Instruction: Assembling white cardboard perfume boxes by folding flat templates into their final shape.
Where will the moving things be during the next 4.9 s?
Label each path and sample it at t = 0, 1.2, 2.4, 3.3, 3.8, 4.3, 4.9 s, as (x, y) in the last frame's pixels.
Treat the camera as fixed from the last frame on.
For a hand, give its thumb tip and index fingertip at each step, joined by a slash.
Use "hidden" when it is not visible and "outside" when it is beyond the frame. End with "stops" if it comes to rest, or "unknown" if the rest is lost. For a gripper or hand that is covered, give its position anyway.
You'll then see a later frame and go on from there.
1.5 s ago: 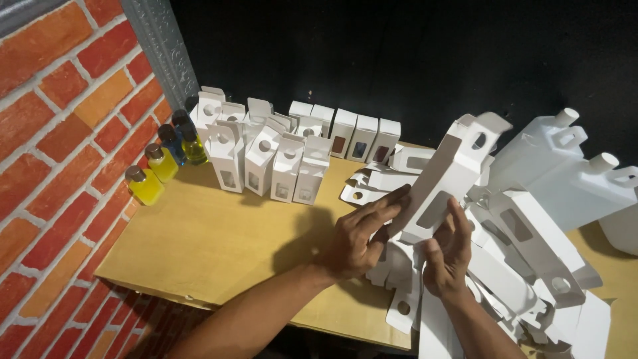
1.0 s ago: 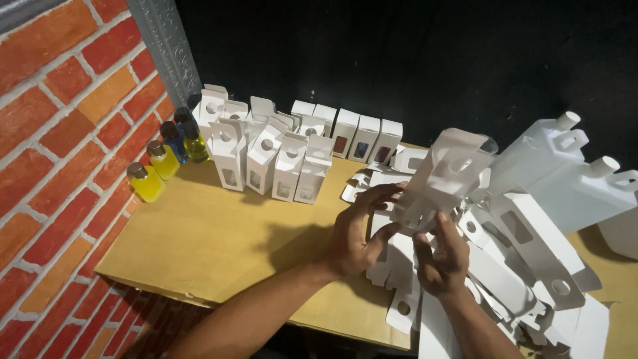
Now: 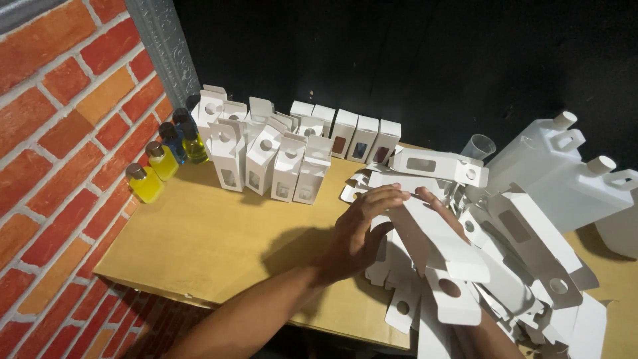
white cardboard perfume box with window: (431, 239) (446, 242) (445, 231) (415, 223) (405, 214) (415, 223) (416, 221)
left hand: (395, 224)/(403, 202) (397, 229)/(409, 205) (403, 224)/(410, 195) (392, 227)/(409, 205) (391, 224)/(390, 194) (396, 231)/(404, 221) (405, 239)/(409, 225)
right hand: (439, 268)/(437, 199) (419, 264)/(443, 200) (412, 227)/(433, 194) (408, 220)/(429, 189) (402, 265)/(421, 282) (431, 240)/(440, 239) (447, 226)/(440, 237)

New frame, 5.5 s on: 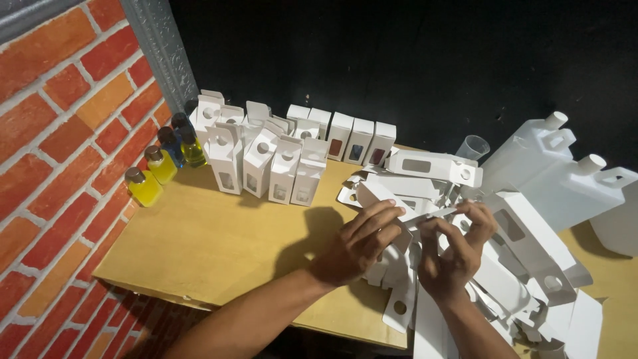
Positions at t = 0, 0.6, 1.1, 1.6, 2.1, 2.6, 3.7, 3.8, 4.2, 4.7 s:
white cardboard perfume box with window: (407, 219) (405, 217) (406, 220) (410, 219) (406, 219) (405, 213) (408, 216) (408, 216) (404, 201) (401, 212)
left hand: (402, 238)/(400, 229) (395, 230)/(395, 230) (392, 230)/(390, 232) (398, 238)/(391, 224) (390, 233)/(386, 217) (396, 234)/(381, 200) (391, 230)/(393, 210) (392, 231)/(395, 202) (397, 223)/(372, 173) (395, 227)/(383, 174)
right hand: (427, 220)/(427, 226) (423, 220)/(417, 223) (424, 221)/(438, 218) (426, 214)/(435, 226) (418, 225)/(424, 219) (385, 238)/(405, 205) (405, 228)/(439, 191) (405, 227)/(431, 189) (397, 232)/(417, 195) (420, 254)/(429, 198)

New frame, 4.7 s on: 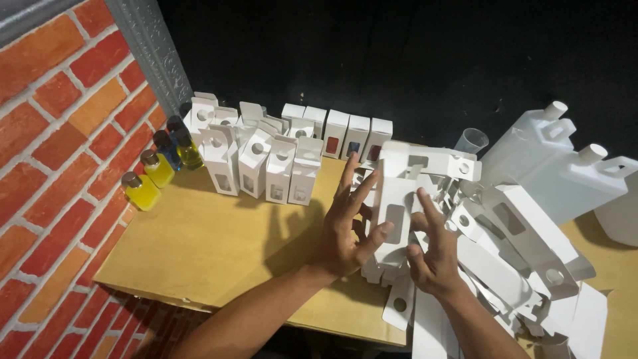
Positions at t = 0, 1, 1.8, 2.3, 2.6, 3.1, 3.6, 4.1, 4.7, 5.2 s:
white cardboard perfume box with window: (395, 209) (386, 212) (394, 218) (396, 216) (403, 212) (396, 208) (391, 197) (415, 205) (404, 210) (388, 208)
left hand: (388, 225)/(375, 171) (366, 208)/(385, 188) (392, 239)/(388, 196) (394, 238)/(387, 190) (399, 264)/(396, 190) (384, 247)/(392, 187) (387, 225)/(357, 164) (401, 233)/(393, 186) (392, 225)/(390, 198) (370, 238)/(380, 203)
right hand: (416, 251)/(424, 194) (395, 241)/(406, 195) (399, 240)/(410, 198) (400, 243)/(412, 197) (396, 257)/(428, 202) (404, 247)/(420, 202) (423, 233)/(409, 206) (415, 231)/(436, 208) (403, 229)/(426, 203) (385, 276)/(388, 266)

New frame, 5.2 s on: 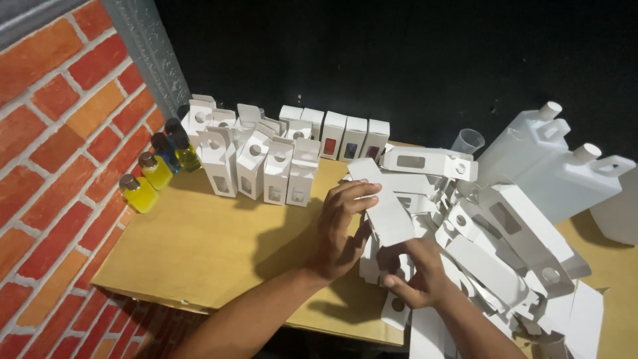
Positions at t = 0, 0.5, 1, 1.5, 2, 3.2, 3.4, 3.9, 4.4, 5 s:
white cardboard perfume box with window: (384, 207) (384, 208) (389, 211) (383, 210) (399, 211) (393, 214) (395, 211) (391, 218) (386, 219) (369, 220)
left hand: (366, 238)/(376, 203) (376, 224)/(386, 213) (383, 221)/(384, 214) (370, 215)/(363, 191) (385, 225)/(368, 185) (379, 226)/(371, 185) (380, 222)/(378, 194) (387, 227)/(361, 174) (376, 230)/(364, 188) (349, 216)/(342, 172)
right hand: (382, 276)/(385, 265) (412, 279)/(377, 260) (426, 262)/(394, 247) (420, 250)/(401, 231) (401, 237)/(414, 206) (385, 242)/(420, 200) (387, 240)/(423, 207) (382, 234)/(419, 217) (372, 245)/(408, 213) (373, 247)/(389, 201)

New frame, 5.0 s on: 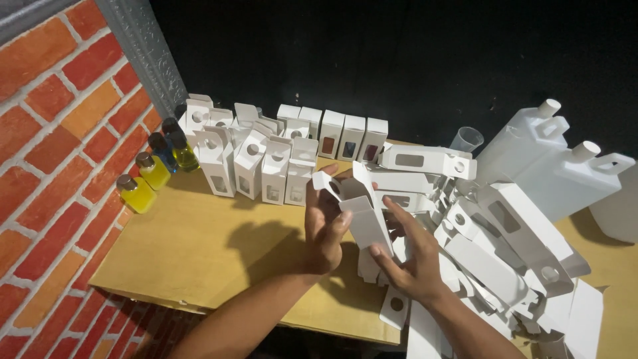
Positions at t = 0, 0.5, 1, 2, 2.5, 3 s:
white cardboard perfume box with window: (366, 219) (378, 202) stops
left hand: (346, 216)/(339, 172) (350, 204)/(365, 194) (371, 212)/(364, 182) (366, 212)/(362, 186) (360, 213)/(368, 185) (365, 215)/(360, 178)
right hand: (370, 247)/(386, 201) (372, 240)/(402, 204) (374, 240)/(406, 206) (371, 242)/(398, 205) (381, 239)/(418, 194) (389, 240)/(407, 198)

